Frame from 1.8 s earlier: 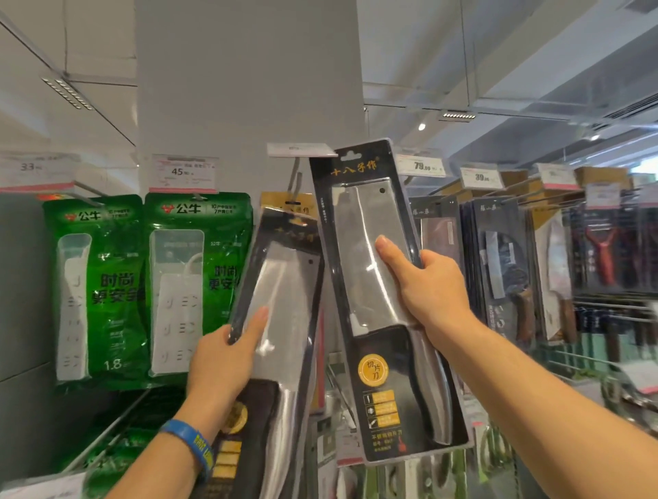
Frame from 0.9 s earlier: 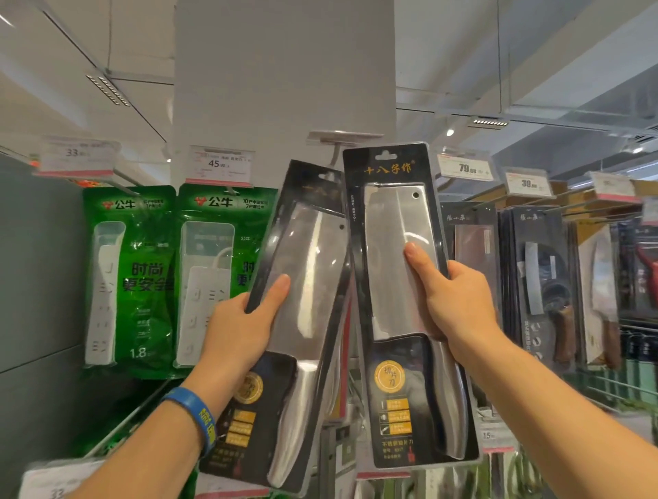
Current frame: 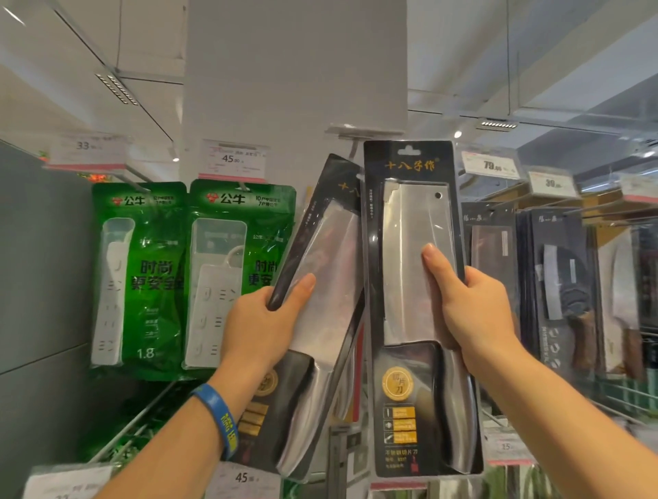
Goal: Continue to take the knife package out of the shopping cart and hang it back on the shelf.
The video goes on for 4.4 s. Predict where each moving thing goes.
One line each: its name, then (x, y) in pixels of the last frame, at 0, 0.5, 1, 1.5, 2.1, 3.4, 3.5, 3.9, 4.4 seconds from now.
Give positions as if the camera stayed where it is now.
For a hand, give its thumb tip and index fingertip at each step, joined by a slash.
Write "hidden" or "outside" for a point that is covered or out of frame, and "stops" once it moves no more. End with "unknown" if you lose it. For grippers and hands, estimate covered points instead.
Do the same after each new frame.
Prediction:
packaged cleaver with steel handle and gold seal: (419, 307) (419, 309) (422, 316) (418, 315) (412, 326) (382, 333) (381, 331) (385, 331) (392, 331)
left hand: (309, 278)/(285, 320) (312, 278)/(287, 319) (320, 279)/(300, 315) (311, 266)/(298, 287) (319, 282)/(305, 303) (360, 130)/(358, 129) (361, 128)/(356, 126) (362, 129)/(351, 130) (364, 131)/(349, 135)
right hand: (430, 248)/(448, 293) (432, 247)/(449, 295) (433, 255)/(453, 301) (428, 256)/(448, 302) (421, 263)/(434, 305) (387, 272)/(397, 315) (390, 269)/(408, 315) (384, 273)/(406, 320) (399, 283)/(425, 331)

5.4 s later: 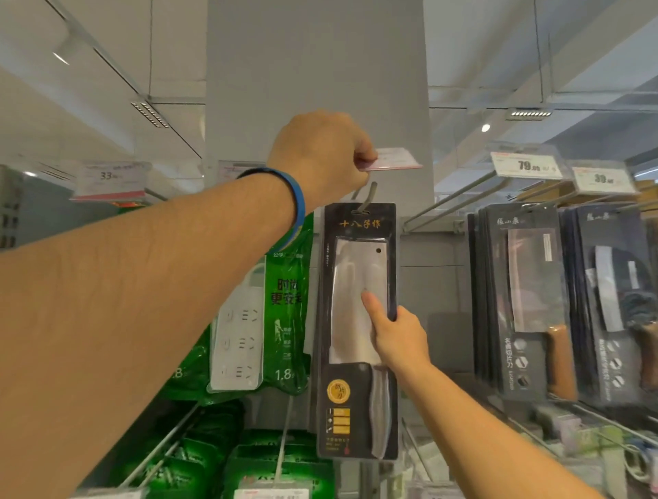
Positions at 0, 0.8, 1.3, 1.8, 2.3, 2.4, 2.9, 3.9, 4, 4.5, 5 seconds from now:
packaged cleaver with steel handle and gold seal: (358, 329) (359, 330) (362, 368) hidden hidden hidden hidden hidden hidden hidden hidden
hinged price tag marked 89: (389, 158) (372, 153) hidden hidden hidden hidden hidden hidden hidden hidden hidden
left hand: (365, 156)/(374, 143) (338, 196)/(345, 181) outside unknown
right hand: (367, 291)/(376, 316) (373, 316)/(394, 343) outside unknown

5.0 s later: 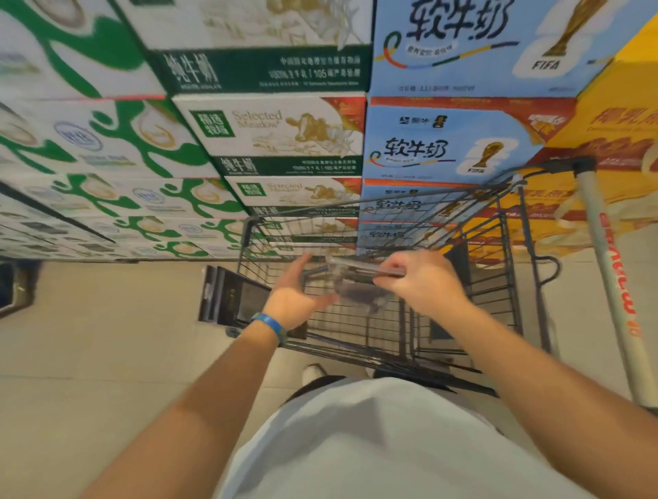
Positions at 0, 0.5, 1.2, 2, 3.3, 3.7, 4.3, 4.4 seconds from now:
packaged cleaver with steel handle and gold seal: (360, 283) (312, 219) (327, 265) (285, 214) outside outside hidden hidden
packaged cleaver with black handle and gold calligraphy: (252, 301) (252, 301) (263, 306) (202, 201) (578, 367) outside outside hidden
left hand: (338, 297)/(318, 259) (302, 239)/(305, 229) (239, 308)/(223, 296) (58, 92)/(116, 131) outside/(611, 408) outside unknown
right hand: (373, 278)/(379, 281) (317, 247)/(337, 226) (325, 279)/(329, 269) (274, 222)/(280, 202) outside unknown

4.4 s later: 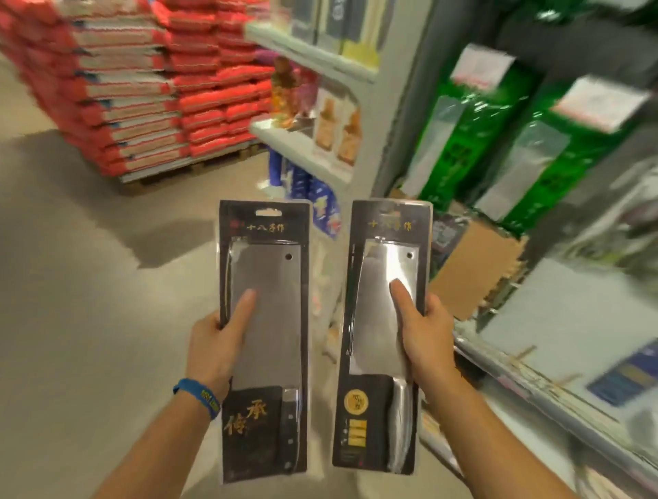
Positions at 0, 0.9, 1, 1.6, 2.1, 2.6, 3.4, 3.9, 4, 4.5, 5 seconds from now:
packaged cleaver with steel handle and gold seal: (380, 334) outside outside outside outside outside outside outside outside stops
packaged cleaver with black handle and gold calligraphy: (264, 337) outside outside outside outside outside outside outside outside outside outside
left hand: (254, 293)/(248, 321) outside outside outside outside outside outside outside outside unknown
right hand: (394, 282)/(393, 292) outside outside outside outside outside outside outside outside outside outside

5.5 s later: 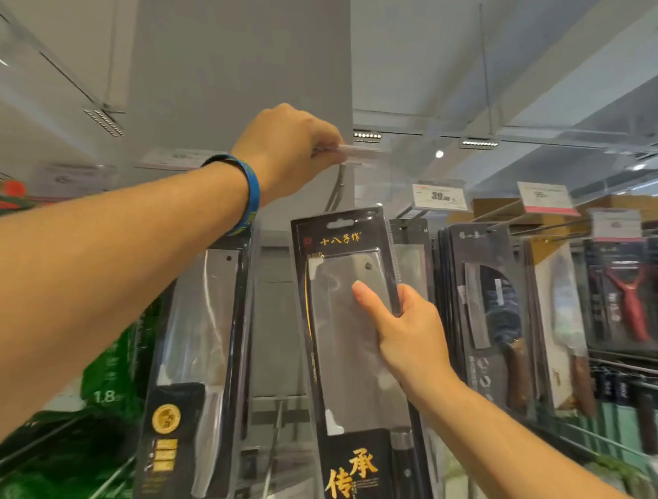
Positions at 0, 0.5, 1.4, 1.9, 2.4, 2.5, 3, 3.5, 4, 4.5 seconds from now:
packaged cleaver with black handle and gold calligraphy: (358, 370) (334, 372) (342, 348) (345, 344) (339, 351) (348, 342) (363, 349) (347, 354) (349, 347) (349, 345)
hinged price tag marked 79: (355, 152) (351, 146) (358, 151) (360, 154) (360, 161) stops
left hand: (343, 143)/(334, 146) (344, 139)/(324, 148) (347, 139)/(325, 151) (346, 142)/(328, 154) (346, 151)/(333, 158) stops
right hand: (358, 277)/(393, 313) (338, 284)/(362, 315) (334, 251)/(363, 284) (350, 243)/(365, 274) (337, 248)/(362, 261) (362, 244)/(376, 273) (367, 247)/(389, 285) (347, 253)/(385, 292) (349, 242)/(373, 262) (344, 235)/(370, 256)

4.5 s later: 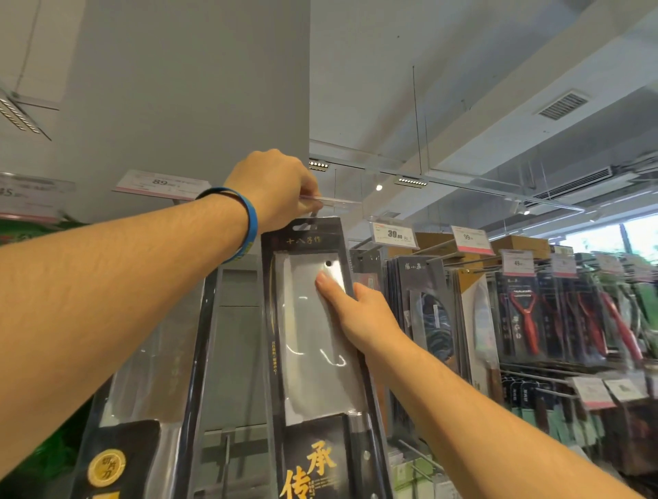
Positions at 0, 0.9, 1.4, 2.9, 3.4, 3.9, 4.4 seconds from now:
packaged cleaver with black handle and gold calligraphy: (321, 368) (320, 393) (317, 368) (287, 364) (300, 376) hidden hidden
left hand: (324, 192)/(311, 194) (320, 191)/(306, 196) (318, 189)/(309, 194) (321, 222)/(319, 211) outside unknown
right hand: (320, 267)/(335, 284) (318, 292)/(342, 332) (321, 265)/(344, 304) (306, 288)/(307, 326) outside unknown

